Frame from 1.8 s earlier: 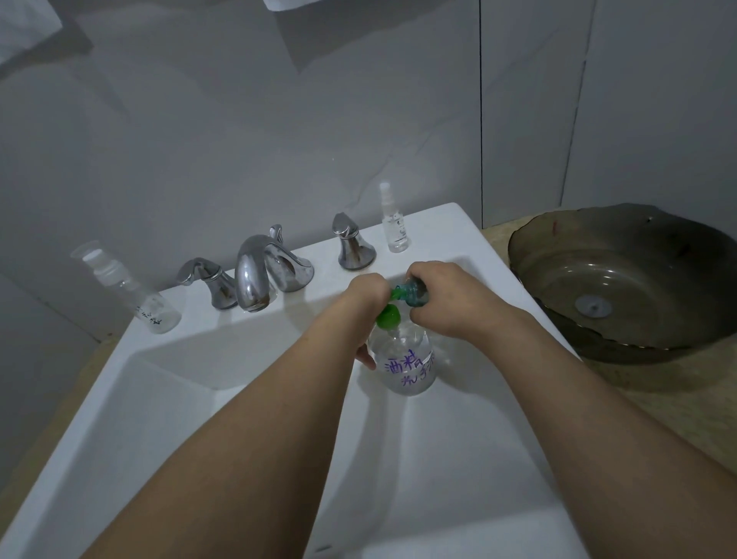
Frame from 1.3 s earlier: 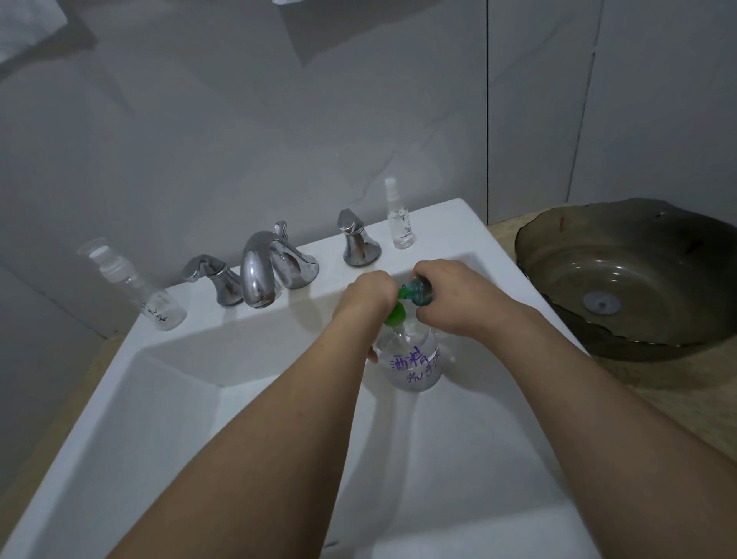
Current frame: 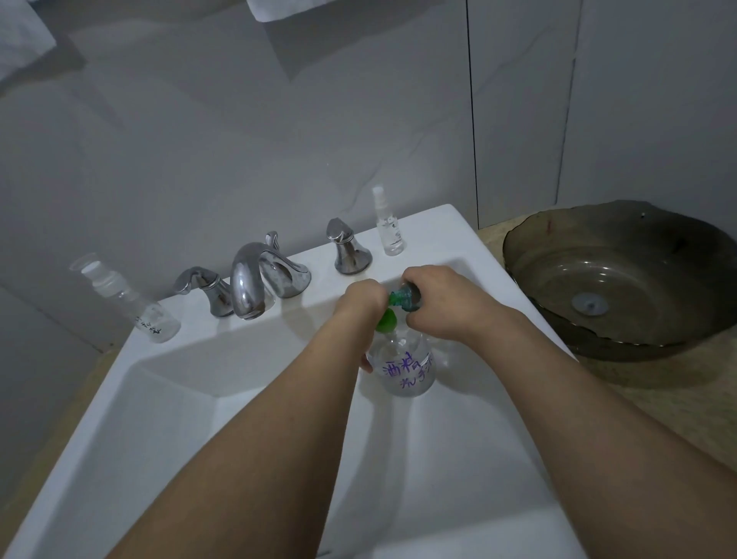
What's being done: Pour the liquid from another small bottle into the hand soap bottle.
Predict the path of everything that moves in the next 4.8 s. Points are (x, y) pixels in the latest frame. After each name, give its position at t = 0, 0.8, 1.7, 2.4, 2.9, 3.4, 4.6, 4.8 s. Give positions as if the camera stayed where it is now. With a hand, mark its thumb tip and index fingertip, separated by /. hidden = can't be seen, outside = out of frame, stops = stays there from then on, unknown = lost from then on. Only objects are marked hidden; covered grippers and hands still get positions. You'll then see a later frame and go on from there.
right hand: (414, 313)/(415, 301) (410, 305)/(406, 291) (409, 303)/(406, 289) (412, 310)/(409, 297) (407, 305)/(403, 288) (412, 310)/(408, 296) (412, 310)/(410, 296) (408, 300)/(402, 282)

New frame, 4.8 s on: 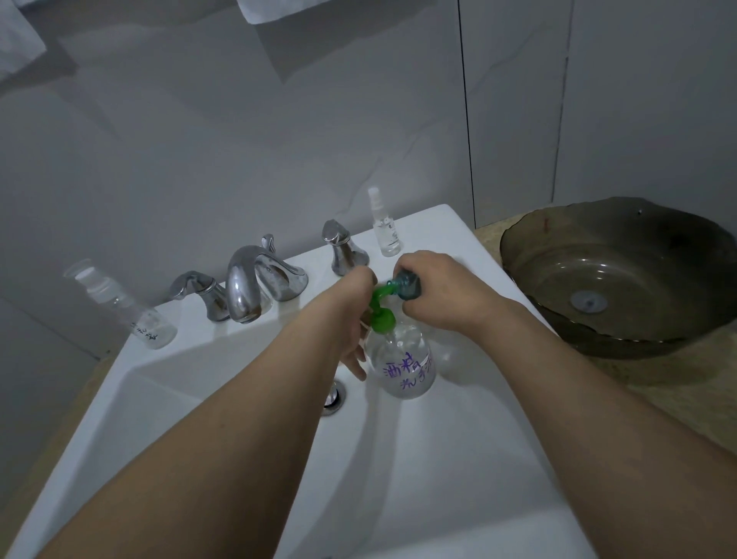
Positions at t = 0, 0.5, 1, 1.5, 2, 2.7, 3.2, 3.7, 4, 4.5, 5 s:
left hand: (372, 295)/(377, 325) (363, 298)/(378, 316) (364, 308)/(381, 316) (371, 298)/(379, 326) (365, 310)/(381, 321) (365, 300)/(378, 320) (365, 301)/(377, 322) (369, 300)/(380, 325) (366, 313)/(380, 318) (367, 299)/(384, 321) (366, 294)/(381, 322)
right hand: (406, 301)/(399, 283) (406, 303)/(400, 287) (410, 313)/(409, 300) (406, 303)/(402, 287) (410, 312)/(408, 300) (410, 304)/(405, 289) (410, 309)/(404, 294) (406, 307)/(401, 293) (410, 312)/(407, 301) (409, 307)/(402, 291) (405, 304)/(400, 287)

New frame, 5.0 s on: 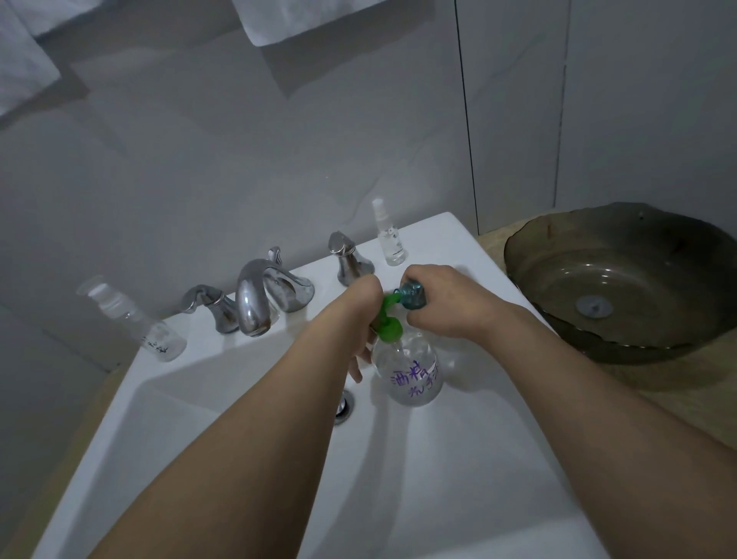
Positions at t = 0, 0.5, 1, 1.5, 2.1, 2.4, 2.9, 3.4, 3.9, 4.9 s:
left hand: (372, 303)/(387, 331) (375, 315)/(380, 312) (375, 302)/(385, 331) (380, 326)/(390, 320) (374, 304)/(379, 336) (374, 319)/(381, 323) (368, 296)/(385, 327) (378, 324)/(383, 322) (374, 304)/(388, 331) (370, 302)/(383, 331)
right hand: (411, 312)/(406, 296) (417, 320)/(416, 309) (410, 313)/(403, 294) (416, 323)/(408, 308) (410, 317)/(399, 301) (414, 323)/(404, 307) (413, 313)/(401, 295) (417, 322)/(410, 308) (413, 315)/(400, 297) (413, 319)/(403, 303)

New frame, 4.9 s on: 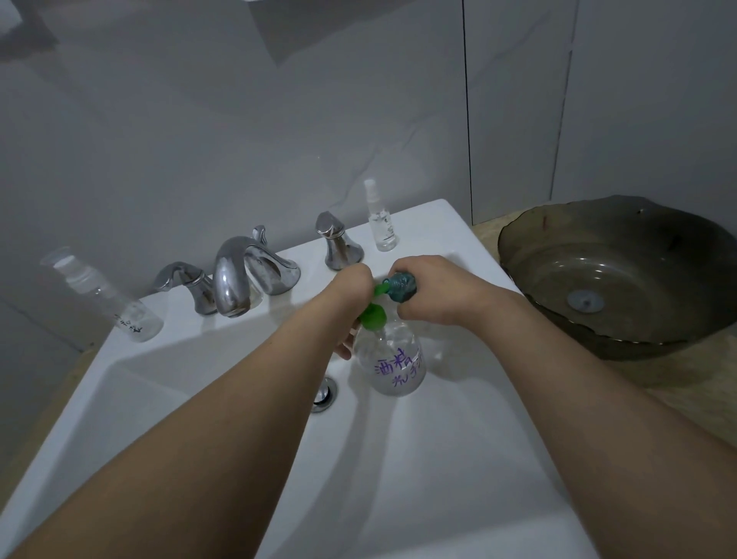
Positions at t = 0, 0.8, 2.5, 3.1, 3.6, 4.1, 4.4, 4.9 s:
right hand: (402, 307)/(392, 289) (402, 315)/(400, 292) (402, 318)/(403, 302) (400, 319)/(398, 300) (403, 321)/(401, 304) (404, 321)/(395, 296) (400, 322)/(398, 302) (398, 322)/(396, 299)

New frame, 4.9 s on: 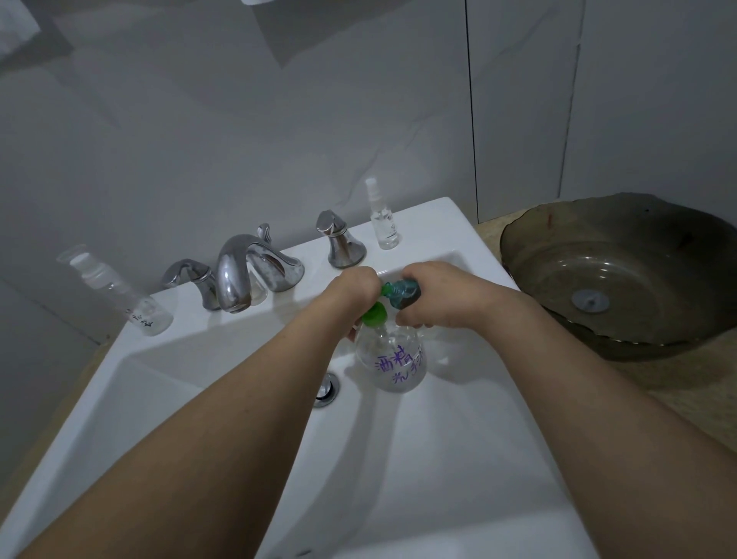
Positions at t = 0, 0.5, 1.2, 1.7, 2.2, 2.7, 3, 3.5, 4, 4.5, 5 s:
left hand: (364, 291)/(377, 304) (361, 291)/(370, 303) (372, 284)/(380, 315) (359, 288)/(371, 307) (359, 287)/(375, 306) (361, 287)/(376, 304) (361, 299)/(369, 304) (361, 304)/(368, 306) (368, 288)/(379, 320) (359, 293)/(370, 322) (355, 298)/(363, 307)
right hand: (398, 320)/(397, 297) (397, 322)/(400, 298) (401, 319)/(403, 294) (397, 313)/(401, 285) (396, 318)/(400, 286) (395, 317)/(402, 290) (398, 320)/(401, 293) (399, 322)/(404, 299) (395, 308)/(399, 282) (392, 311)/(398, 284) (393, 316)/(399, 288)

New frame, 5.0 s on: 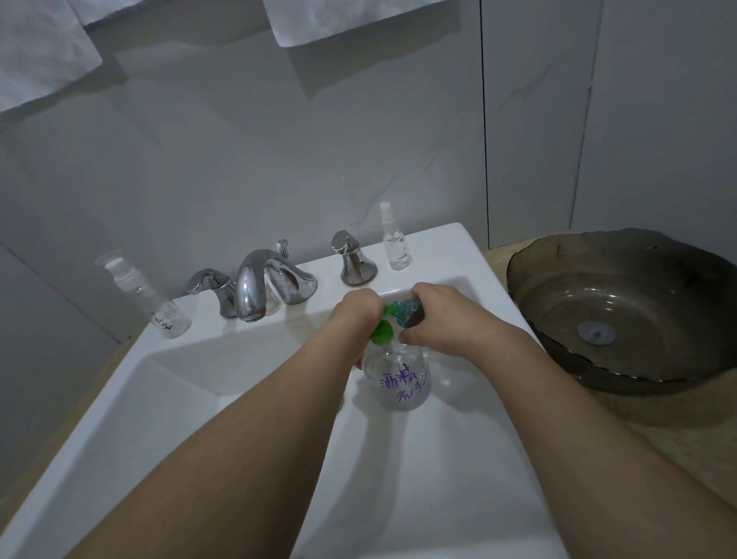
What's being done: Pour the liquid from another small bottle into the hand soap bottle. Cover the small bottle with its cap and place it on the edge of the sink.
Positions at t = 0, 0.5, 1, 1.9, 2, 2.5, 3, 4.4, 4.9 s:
small dark teal bottle: (410, 312) (421, 307) (384, 324) (303, 341) (300, 344) (291, 358) (288, 365) stops
white spray cap: (272, 305) hidden hidden (245, 298) (249, 297) (211, 345) (233, 354) (247, 366) (241, 360)
left hand: (363, 315)/(371, 325) (362, 304)/(374, 329) (328, 335)/(330, 351) (264, 297)/(256, 299) (266, 297)/(258, 301) (214, 329)/(215, 342) (237, 339)/(240, 346) (254, 332)/(249, 364) (253, 352)/(256, 350)
right hand: (399, 335)/(406, 309) (406, 325)/(415, 305) (355, 336)/(367, 321) (282, 355)/(292, 344) (281, 361)/(289, 346) (276, 377)/(281, 359) (270, 384)/(279, 364) (273, 387)/(278, 373) (270, 383)/(276, 374)

